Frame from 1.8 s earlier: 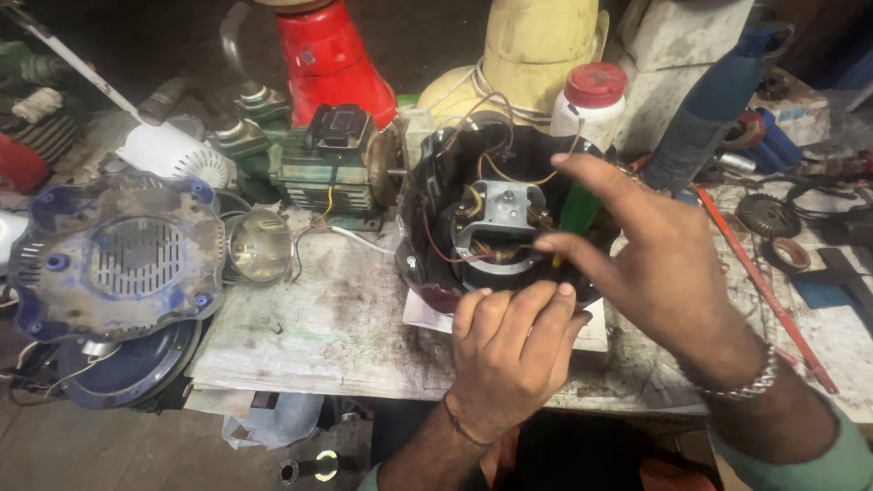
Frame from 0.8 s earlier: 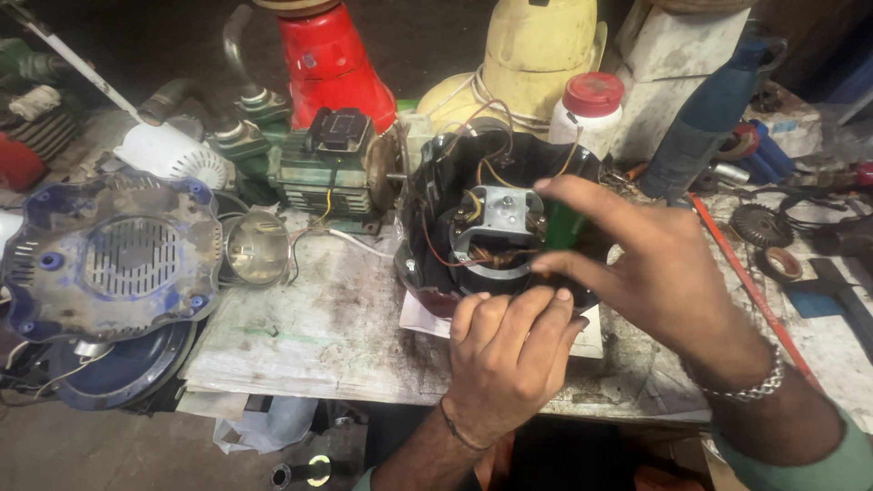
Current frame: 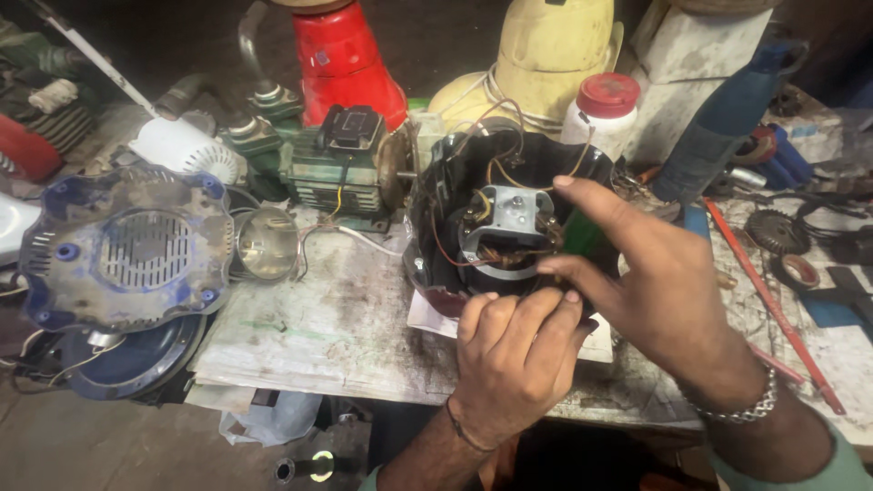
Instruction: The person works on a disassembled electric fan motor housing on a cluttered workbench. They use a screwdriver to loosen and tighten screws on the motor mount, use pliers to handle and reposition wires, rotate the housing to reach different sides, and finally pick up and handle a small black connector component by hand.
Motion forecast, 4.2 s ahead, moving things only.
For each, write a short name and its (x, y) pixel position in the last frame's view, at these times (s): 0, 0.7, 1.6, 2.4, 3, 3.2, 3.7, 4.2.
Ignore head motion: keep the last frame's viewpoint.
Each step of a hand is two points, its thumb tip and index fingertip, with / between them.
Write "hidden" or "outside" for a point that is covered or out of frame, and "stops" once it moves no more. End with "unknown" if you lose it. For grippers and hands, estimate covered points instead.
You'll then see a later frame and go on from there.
left hand: (583, 323)/(575, 296) (572, 313)/(577, 295) (581, 321)/(575, 294) (569, 317)/(573, 298) (582, 323)/(574, 296) (567, 315)/(576, 294) (566, 322)/(566, 307) (588, 321)/(578, 293)
right hand: (547, 264)/(560, 174) (562, 261)/(592, 184) (561, 253)/(585, 179) (565, 269)/(580, 203) (550, 267)/(541, 209) (557, 268)/(575, 200) (549, 265)/(567, 199) (575, 274)/(546, 217)

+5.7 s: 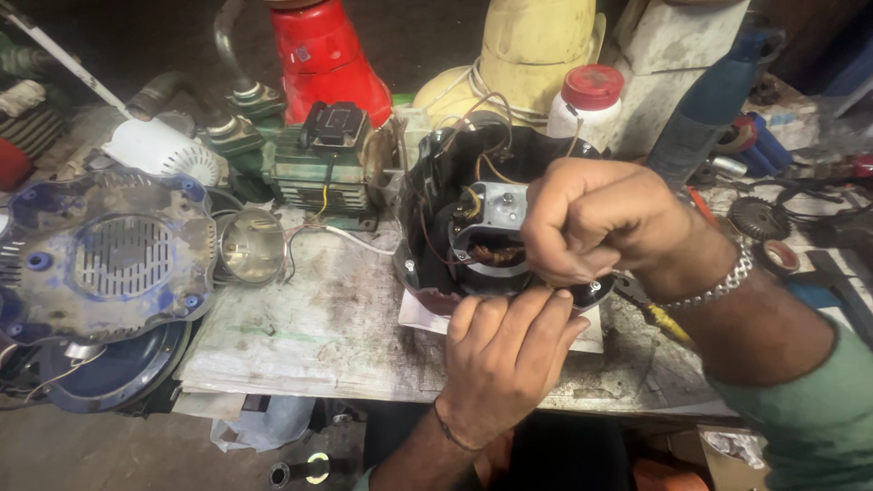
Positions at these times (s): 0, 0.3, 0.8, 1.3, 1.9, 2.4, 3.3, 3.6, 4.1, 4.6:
black and maroon motor housing with motor: (501, 217) (503, 215) (502, 220) (496, 218) (508, 224) (512, 221) (508, 253) (515, 255) stops
green-handled screwdriver: (573, 266) (565, 272) (573, 265) (562, 261) (568, 273) (570, 282) (725, 218) (635, 207) (623, 199) (628, 198)
left hand: (584, 319)/(563, 291) (582, 319)/(563, 299) (579, 320)/(560, 298) (580, 319)/(558, 298) (587, 325)/(566, 306) (573, 320)/(571, 313) (588, 370)/(559, 357) (589, 375)/(561, 365) (586, 380)/(562, 369) (587, 382)/(561, 369)
right hand: (585, 240)/(594, 271) (593, 219)/(588, 247) (614, 189)/(596, 212) (563, 293)/(565, 256) (609, 242)/(634, 261) (610, 199)/(595, 213) (732, 217)/(741, 201) (624, 218)/(670, 164) (603, 214)/(644, 156) (609, 213)/(650, 156)

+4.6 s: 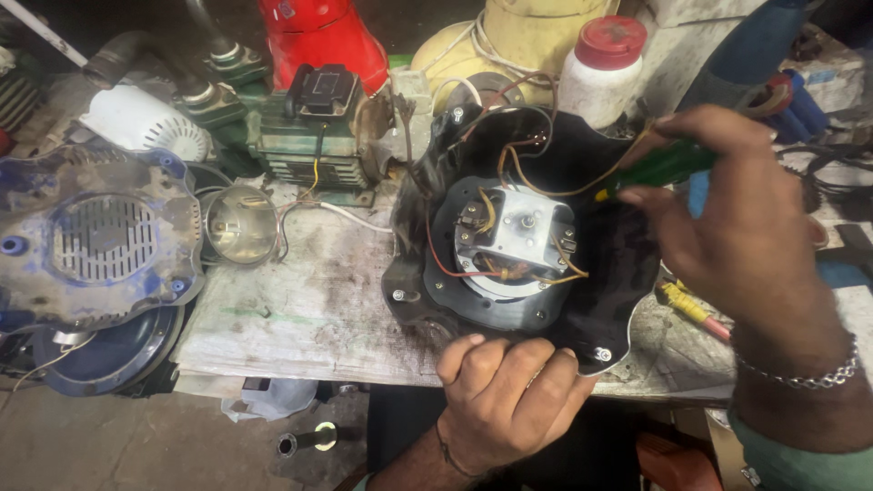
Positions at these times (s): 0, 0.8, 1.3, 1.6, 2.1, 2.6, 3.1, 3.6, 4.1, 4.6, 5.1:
black and maroon motor housing with motor: (521, 236) (518, 206) (516, 203) (517, 200) (522, 197) (520, 194) (537, 203) (554, 256) (551, 250) (545, 243) (544, 242)
green-handled screwdriver: (648, 172) (624, 137) (625, 139) (622, 124) (595, 143) (595, 121) (768, 114) (551, 342) (545, 334) (538, 336) (535, 336)
left hand: (595, 367)/(567, 355) (595, 321)/(567, 305) (598, 316)/(565, 300) (598, 314)/(565, 298) (609, 312)/(570, 291) (607, 339)/(546, 269) (521, 319)/(452, 259) (588, 390)/(516, 387) (585, 383)/(494, 382) (578, 378)/(494, 369) (579, 378)/(492, 366)
right hand: (625, 188)/(678, 125) (631, 148)/(622, 98) (631, 156)/(629, 96) (640, 51)/(607, 52) (620, 68)/(625, 77) (600, 8)/outside (738, 92)/(761, 41) (532, 370)/(544, 335) (548, 365)/(573, 325) (546, 371)/(568, 331) (539, 369)/(553, 321)

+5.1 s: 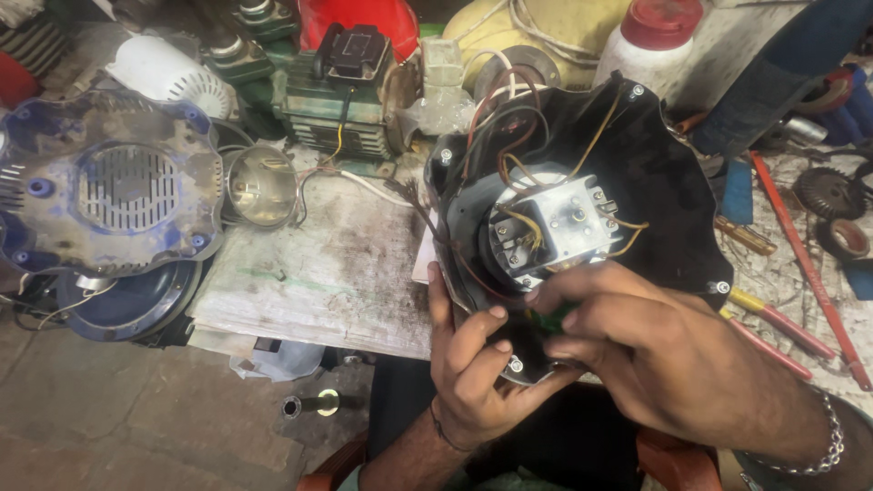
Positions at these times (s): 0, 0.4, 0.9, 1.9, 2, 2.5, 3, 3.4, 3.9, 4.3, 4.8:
black and maroon motor housing with motor: (567, 228) (567, 227) (567, 225) (566, 225) (564, 222) (561, 189) (552, 176) (548, 179) (544, 181) (542, 182) (527, 181)
green-handled screwdriver: (551, 321) (547, 320) (547, 317) hidden hidden (503, 237) hidden hidden hidden hidden hidden
left hand: (589, 367)/(504, 347) (589, 363)/(504, 346) (589, 363)/(503, 343) (590, 357)/(500, 344) (591, 358)/(501, 339) (568, 304)/(481, 244) (611, 280)/(514, 242) (605, 279)/(513, 268) (537, 313)/(474, 206) (595, 312)/(509, 242) (609, 289)/(515, 246)
right hand: (551, 354)/(572, 307) (552, 358)/(570, 310) (552, 352)/(579, 302) (556, 377)/(562, 347) (538, 366)/(536, 326) (484, 194)/(450, 206) (502, 210)/(519, 254) (540, 174)/(517, 202) (503, 216)/(502, 180) (605, 261)/(605, 226) (552, 264)/(560, 219)

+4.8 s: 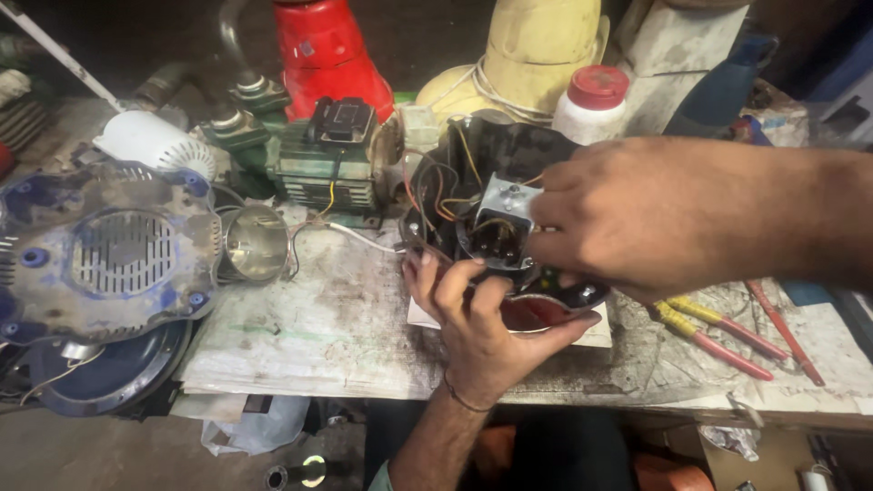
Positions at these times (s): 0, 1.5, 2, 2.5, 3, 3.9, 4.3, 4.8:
green-handled screwdriver: hidden (563, 248) (564, 264) (557, 277) (552, 275) (549, 280) (551, 277) (580, 239)
left hand: (590, 313)/(504, 280) (578, 310)/(494, 278) (578, 309)/(495, 278) (582, 311)/(495, 281) (578, 308)/(493, 279) (574, 308)/(488, 281) (580, 313)/(491, 285) (571, 310)/(486, 271)
right hand: (541, 291)/(543, 251) (585, 255)/(582, 227) (571, 242)/(634, 243) (571, 269)/(619, 252) (577, 265)/(570, 245) (596, 258)/(541, 252) (571, 290)/(573, 256) (566, 260)/(543, 205)

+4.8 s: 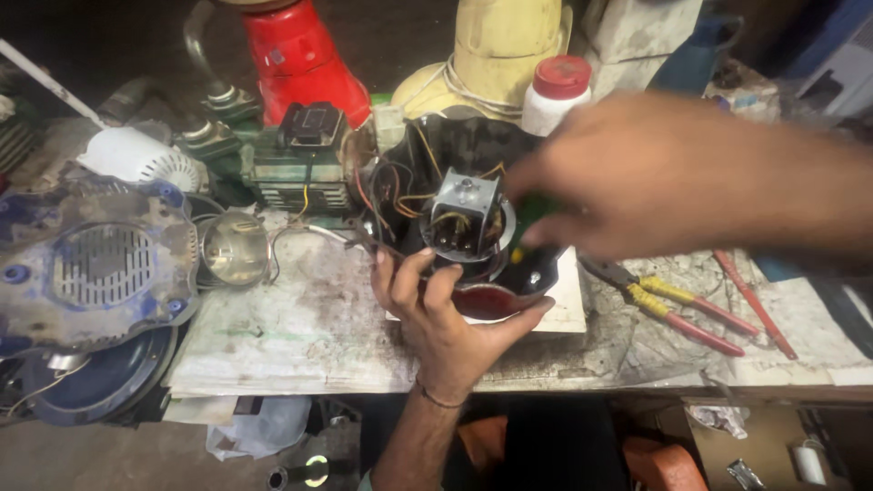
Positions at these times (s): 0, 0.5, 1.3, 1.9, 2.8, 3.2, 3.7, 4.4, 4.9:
green-handled screwdriver: (532, 226) (728, 209) (673, 254) (666, 253) (649, 250) stops
small silver screw: hidden hidden hidden hidden (372, 228) (375, 230) (379, 225) (335, 196) (402, 336)
left hand: (544, 298)/(455, 263) (552, 291)/(543, 278) (543, 297)/(543, 281) (542, 252)/(512, 254) (378, 226)/(379, 208) (389, 226)/(388, 210) (391, 219)/(381, 214) (343, 197)/(337, 210) (361, 318)/(391, 309)
right hand: (523, 247)/(504, 196) (764, 237)/(769, 222) (647, 257)/(667, 229) (553, 148)/(582, 148) (566, 147)/(576, 136) (559, 145)/(574, 135) (566, 150)/(577, 138) (561, 147)/(548, 129) (512, 262)/(500, 226)

